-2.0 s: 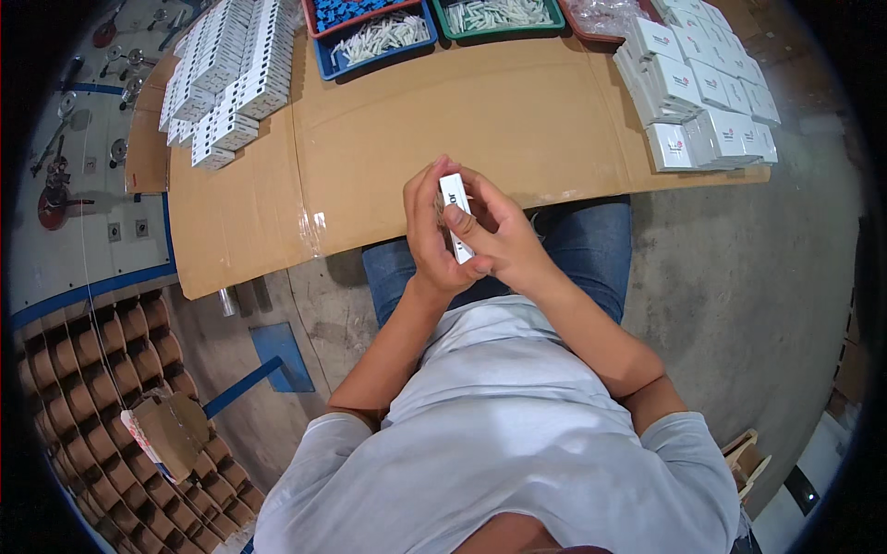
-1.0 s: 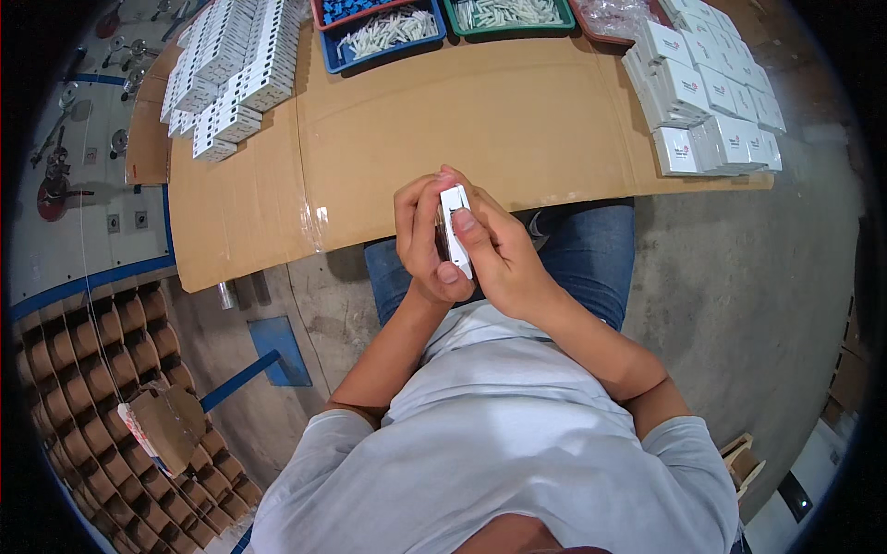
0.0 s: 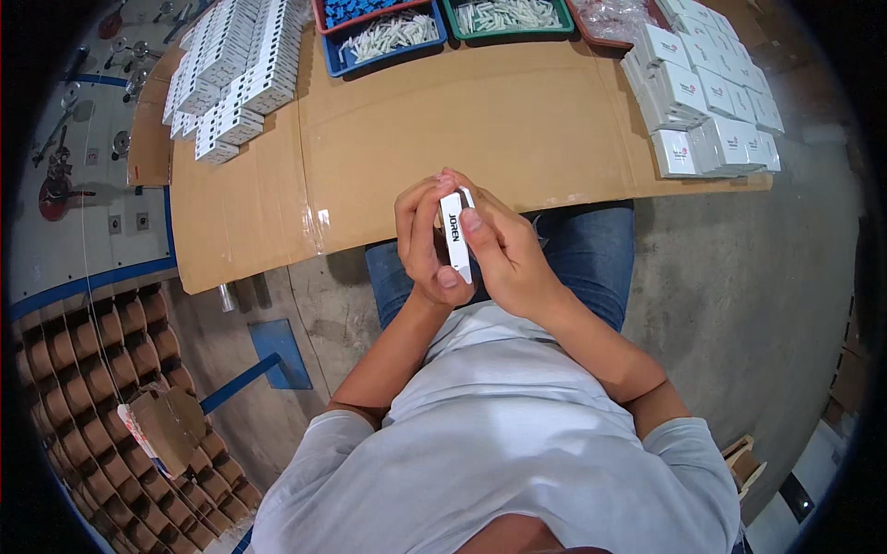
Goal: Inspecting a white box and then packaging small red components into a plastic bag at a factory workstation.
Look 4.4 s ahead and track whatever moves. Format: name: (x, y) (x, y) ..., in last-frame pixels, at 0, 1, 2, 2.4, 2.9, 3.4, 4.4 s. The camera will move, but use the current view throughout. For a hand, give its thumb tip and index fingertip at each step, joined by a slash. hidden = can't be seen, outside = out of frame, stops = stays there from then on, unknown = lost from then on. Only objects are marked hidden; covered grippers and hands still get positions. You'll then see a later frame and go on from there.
white square box base: (455, 234) (454, 196) (478, 194) (477, 196) (490, 200) (470, 193) (432, 144)
white square box lid: (468, 205) (475, 194) (503, 190) (500, 190) (515, 178) (538, 176) (511, 134)
left hand: (449, 270)/(445, 181) (435, 165)/(475, 172) (475, 175)/(508, 178) (473, 175)/(506, 182) (464, 180)/(503, 176) (468, 187)/(463, 164) (448, 169)/(403, 127)
right hand: (466, 217)/(452, 180) (474, 246)/(468, 174) (506, 229)/(490, 163) (507, 219)/(490, 161) (529, 211)/(507, 149) (539, 174)/(556, 139) (525, 160)/(524, 148)

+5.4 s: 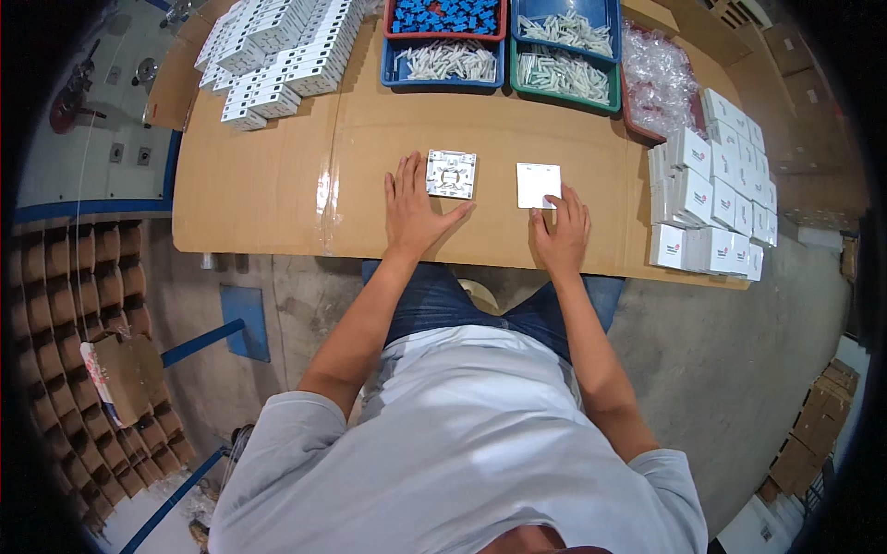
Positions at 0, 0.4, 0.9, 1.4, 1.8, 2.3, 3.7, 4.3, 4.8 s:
small clear plastic bag: hidden hidden hidden hidden hidden hidden (695, 97) (691, 128) (614, 145)
left hand: (467, 207)/(421, 158) (465, 210)/(422, 162) (465, 210)/(423, 160) (457, 212)/(418, 162) (457, 211)/(420, 161) (457, 214)/(422, 163) (452, 210)/(410, 159) (439, 201)/(421, 170) (561, 165)/(567, 148)
right hand: (535, 213)/(549, 200) (534, 216)/(547, 202) (537, 218)/(545, 201) (586, 183)/(601, 164) (656, 106)/(659, 91) (669, 106)/(667, 89) (696, 96)/(699, 88) (711, 131)/(695, 122) (635, 152)/(612, 147)

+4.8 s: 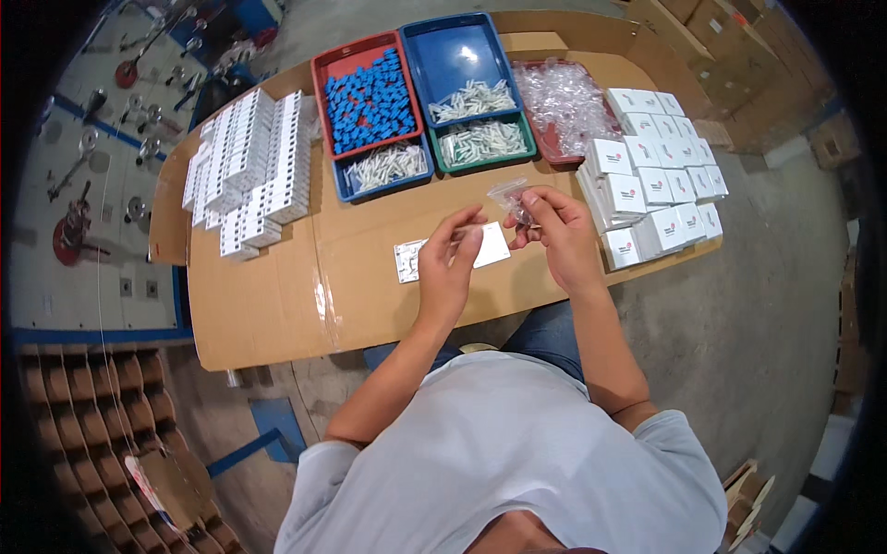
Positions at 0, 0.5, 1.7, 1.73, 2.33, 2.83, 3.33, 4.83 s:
small clear plastic bag: (510, 199) (484, 233) (468, 237) (467, 237) (452, 239) (467, 243) (451, 240) (465, 257)
left hand: (478, 231)/(481, 215) (474, 217)/(487, 214) (443, 221)/(460, 217) (446, 220)/(463, 217) (434, 220)/(450, 217) (447, 229)/(444, 217) (455, 242)/(455, 241) (461, 260)/(453, 263)
right hand: (527, 197)/(510, 201) (499, 244)/(491, 235) (479, 230)/(466, 233) (475, 233)/(462, 236) (478, 248)/(473, 249) (484, 229)/(475, 229) (471, 253)/(468, 241) (477, 257)/(478, 247)

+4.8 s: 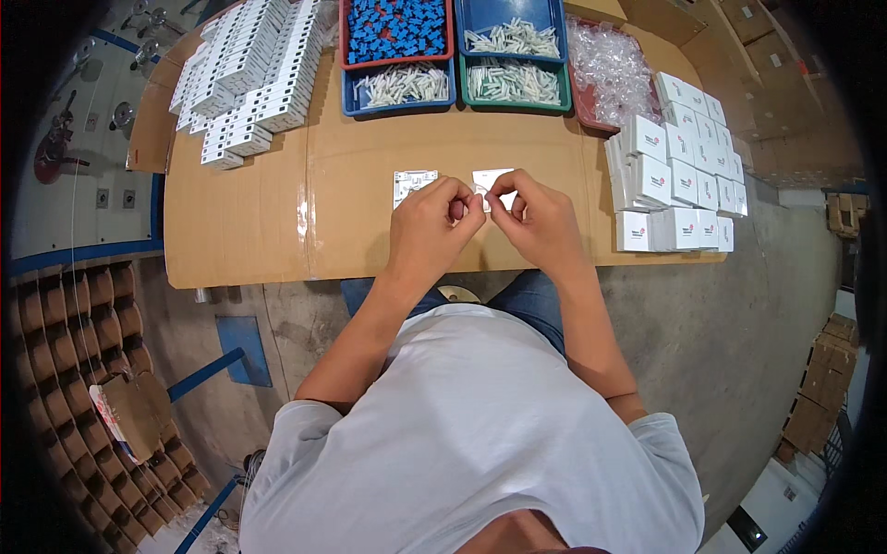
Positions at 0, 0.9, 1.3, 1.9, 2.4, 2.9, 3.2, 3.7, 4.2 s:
left hand: (474, 203)/(464, 204) (471, 196)/(463, 195) (463, 183)/(477, 185) (468, 183)/(469, 181) stops
right hand: (493, 204)/(498, 194) (488, 227)/(488, 217) (495, 217)/(496, 205) (500, 195)/(502, 188) (500, 200)/(498, 185) (504, 199)/(504, 192) (503, 199)/(504, 192) (494, 206)/(494, 196) (499, 212)/(490, 200)

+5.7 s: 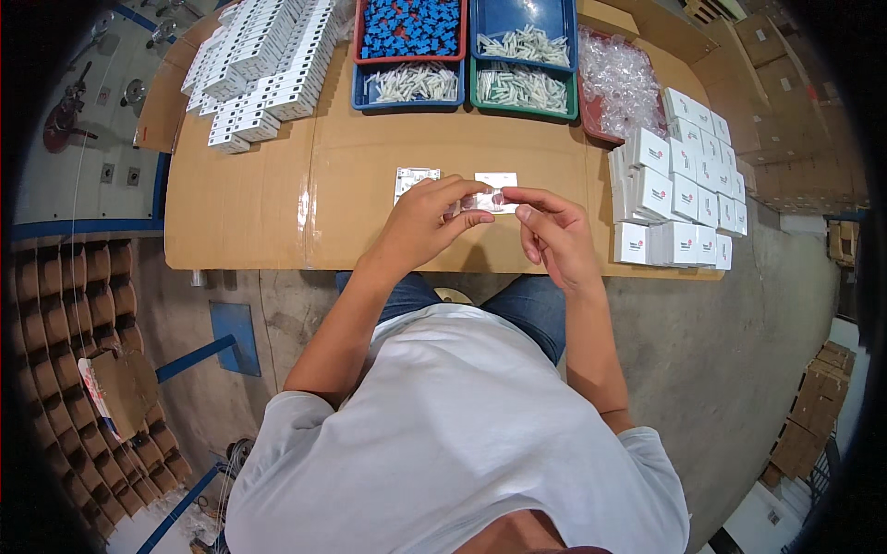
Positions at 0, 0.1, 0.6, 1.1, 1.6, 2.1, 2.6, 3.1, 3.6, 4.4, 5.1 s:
small clear plastic bag: (480, 202) (480, 202) (478, 200) (477, 201) (471, 203) (483, 208) (476, 214) (474, 212) (484, 223) (489, 232) (489, 232)
left hand: (484, 223)/(482, 192) (484, 223)/(481, 192) (482, 215)/(483, 184) (478, 217)/(487, 187) (477, 217)/(475, 175) (500, 227)/(494, 197) (494, 228)/(487, 204) (494, 240)/(491, 191) (502, 255)/(503, 194) (502, 266)/(509, 197) (507, 260)/(507, 205)
right hand: (519, 212)/(504, 197) (518, 210)/(503, 195) (507, 218)/(500, 199) (500, 218)/(495, 201) (501, 220)/(492, 193) (503, 215)/(493, 204) (504, 213)/(489, 205) (547, 197)/(526, 188) (489, 238)/(485, 218) (489, 217)/(472, 218) (492, 213)/(477, 209)

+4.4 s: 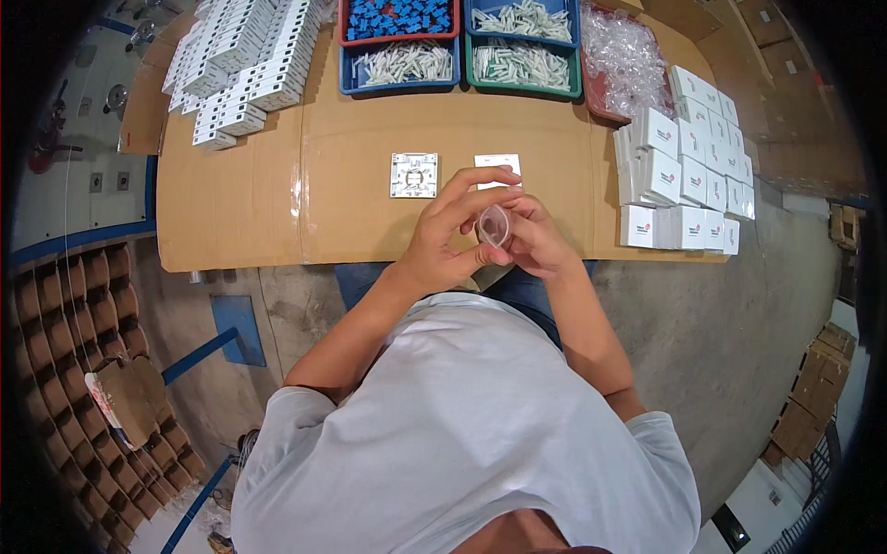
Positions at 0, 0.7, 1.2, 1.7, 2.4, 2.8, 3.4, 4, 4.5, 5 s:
small clear plastic bag: (493, 226) (493, 225) (469, 202) (459, 221) (462, 225) (464, 226) (464, 227) (463, 226) (453, 214) (451, 173)
small white sleeved component: hidden hidden hidden hidden hidden hidden hidden (514, 72) (533, 89) (516, 124)
left hand: (509, 266)/(514, 190) (514, 258)/(513, 198) (487, 224)/(479, 186) (476, 224)/(467, 207) (475, 230)/(467, 211) (475, 231)/(468, 213) (475, 231)/(468, 214) (476, 229)/(468, 211) (469, 218)/(465, 203) (426, 140)/(483, 163)
right hand: (492, 207)/(474, 208) (496, 202)/(479, 198) (492, 176)/(483, 173) (512, 114)/(510, 105) (512, 78)/(507, 72) (512, 76)/(502, 70) (518, 85)/(510, 83) (515, 74)/(510, 69) (542, 84)/(539, 78) (533, 119)/(530, 108)

